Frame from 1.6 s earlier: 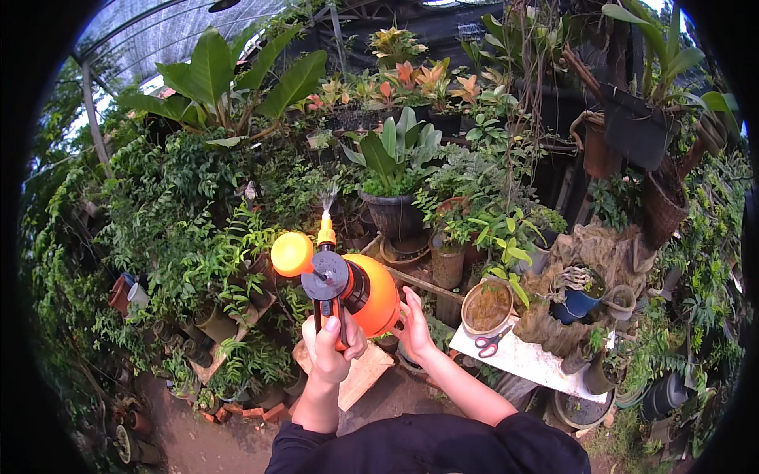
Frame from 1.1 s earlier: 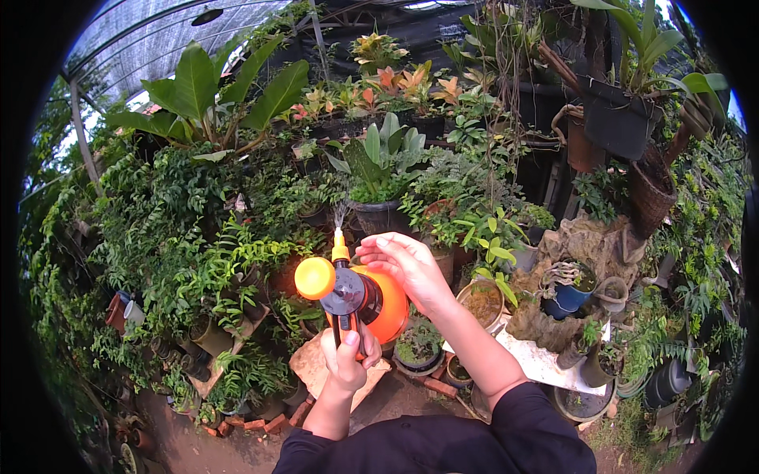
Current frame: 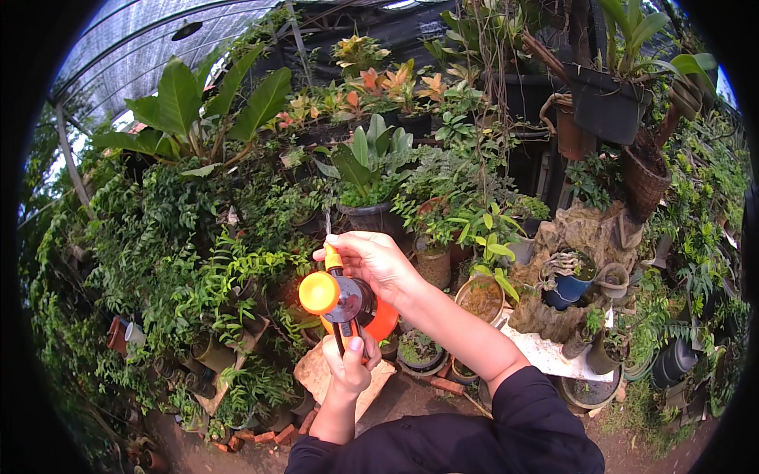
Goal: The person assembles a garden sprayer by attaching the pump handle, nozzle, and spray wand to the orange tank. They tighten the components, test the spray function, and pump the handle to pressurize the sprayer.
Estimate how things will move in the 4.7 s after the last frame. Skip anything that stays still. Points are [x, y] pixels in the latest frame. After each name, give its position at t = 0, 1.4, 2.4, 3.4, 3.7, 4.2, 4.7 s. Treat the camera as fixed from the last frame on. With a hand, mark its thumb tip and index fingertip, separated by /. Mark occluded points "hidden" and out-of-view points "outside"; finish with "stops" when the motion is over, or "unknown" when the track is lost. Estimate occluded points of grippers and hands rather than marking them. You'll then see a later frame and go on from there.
orange pump sprayer: [356, 305] [357, 308] [360, 310] [359, 321] [363, 322] [370, 321] [382, 311]
left hand: [352, 336]/[368, 353] [352, 345]/[365, 355] [355, 348]/[367, 358] [356, 359]/[367, 365] [361, 361]/[372, 368] [370, 360]/[379, 367] [381, 345]/[392, 357]
right hand: [333, 238]/[326, 245] [338, 241]/[328, 253] [343, 243]/[327, 250] [340, 254]/[328, 261] [342, 256]/[328, 262] [345, 252]/[341, 258] [363, 248]/[348, 253]

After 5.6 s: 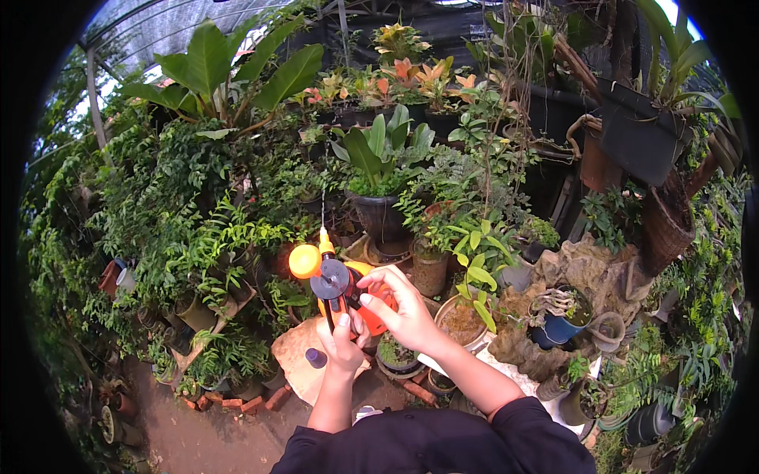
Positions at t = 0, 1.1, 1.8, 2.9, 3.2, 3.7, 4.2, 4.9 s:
orange pump sprayer: [344, 286] [277, 224] [296, 241] [302, 251] [300, 248] [297, 247] [300, 254] [311, 271]
left hand: [340, 314]/[356, 327] [286, 242]/[296, 260] [293, 243]/[301, 258] [298, 252]/[308, 269] [295, 254]/[306, 271] [298, 259]/[308, 277] [304, 265]/[312, 284] [310, 273]/[317, 292]
right hand: [362, 298]/[362, 285] [238, 160]/[251, 159] [262, 187]/[275, 186] [265, 194]/[278, 195] [261, 186]/[275, 185] [263, 173]/[277, 174] [269, 162]/[286, 165] [279, 205]/[292, 209]

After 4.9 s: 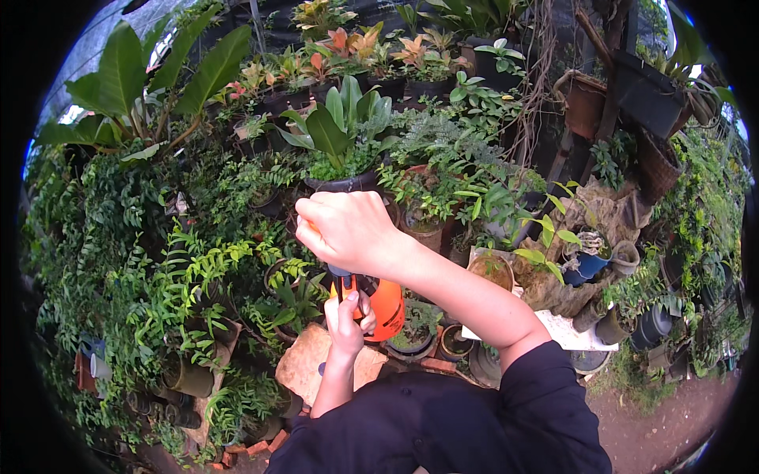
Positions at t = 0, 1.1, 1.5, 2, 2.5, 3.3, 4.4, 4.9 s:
orange pump sprayer: [364, 290] [366, 259] [376, 242] [381, 244] [385, 245] [391, 249] stops
left hand: [351, 292]/[364, 311] [361, 282]/[375, 297] [383, 272]/[390, 286] [390, 275]/[396, 288] [397, 278]/[401, 291] [399, 281]/[408, 296] [398, 285]/[407, 301] [406, 286]/[412, 301]
right hand: [298, 212]/[316, 214] [429, 205]/[423, 203] [366, 183]/[363, 189] [367, 177]/[363, 184] [374, 176]/[365, 184] [375, 177]/[361, 188] [377, 179]/[359, 187] [374, 176]/[367, 187]

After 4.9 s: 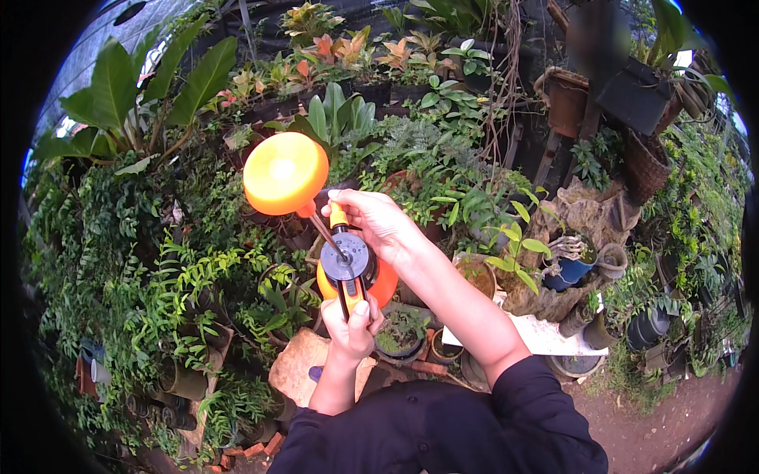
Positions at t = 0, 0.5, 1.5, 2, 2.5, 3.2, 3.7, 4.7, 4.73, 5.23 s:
left hand: [360, 299]/[372, 312] [359, 302]/[368, 312] [370, 299]/[376, 311] [370, 301]/[376, 313] [373, 303]/[379, 315] [365, 304]/[376, 316] [368, 300]/[378, 315] [367, 307]/[378, 320] [367, 306]/[379, 321] [374, 312]/[379, 322]
right hand: [333, 192]/[328, 202] [331, 199]/[329, 207] [346, 199]/[341, 204] [348, 198]/[341, 204] [346, 199]/[333, 208] [333, 201]/[333, 210] [342, 195]/[336, 204] [342, 203]/[335, 213] [341, 203]/[335, 213] [349, 204]/[340, 213]

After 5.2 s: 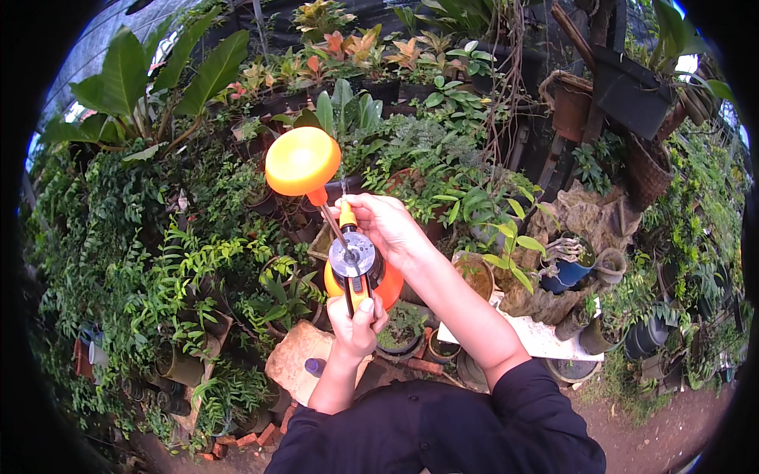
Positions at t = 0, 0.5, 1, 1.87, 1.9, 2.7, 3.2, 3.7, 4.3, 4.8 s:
right hand: [349, 195]/[340, 203] [351, 194]/[337, 204] [353, 197]/[338, 206] [351, 201]/[349, 207] [351, 200]/[348, 207] [357, 198]/[346, 203] [351, 198]/[341, 207] [351, 200]/[344, 207] [361, 205]/[348, 212] [396, 251]/[399, 236]

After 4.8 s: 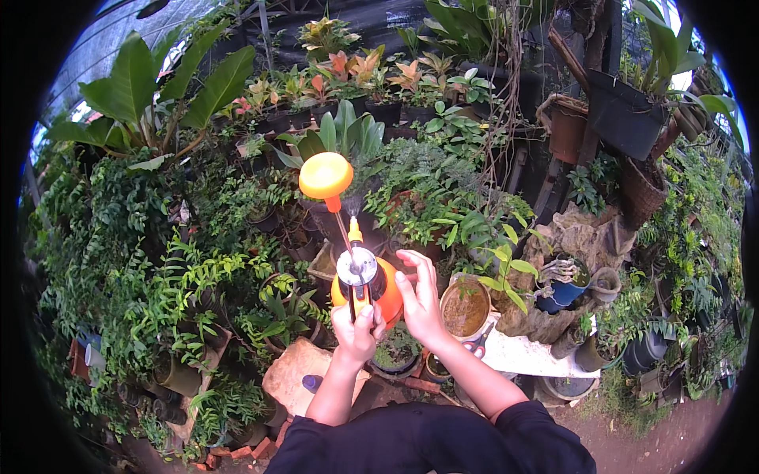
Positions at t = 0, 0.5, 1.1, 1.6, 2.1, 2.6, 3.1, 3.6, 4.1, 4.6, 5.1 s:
orange pump sprayer: [362, 276] [390, 276] [413, 291] [408, 284] [369, 217] [351, 210] [337, 210] [328, 210] [326, 213] [341, 217] [345, 220]
left hand: [367, 304]/[374, 319] [407, 285]/[412, 303] [434, 298]/[422, 314] [364, 295]/[372, 296] [323, 269]/[371, 233] [309, 255]/[342, 231] [311, 255]/[345, 232] [300, 255]/[344, 225] [297, 258]/[346, 227] [307, 263]/[335, 237] [309, 264]/[338, 240]
right hand: [395, 273]/[398, 258] [414, 290]/[403, 297] [438, 299]/[432, 297] [446, 271]/[424, 282] [394, 216]/[375, 223] [351, 139]/[346, 163] [344, 148]/[338, 157] [339, 204]/[326, 223] [341, 210]/[326, 231] [330, 134]/[341, 150] [325, 147]/[335, 156]

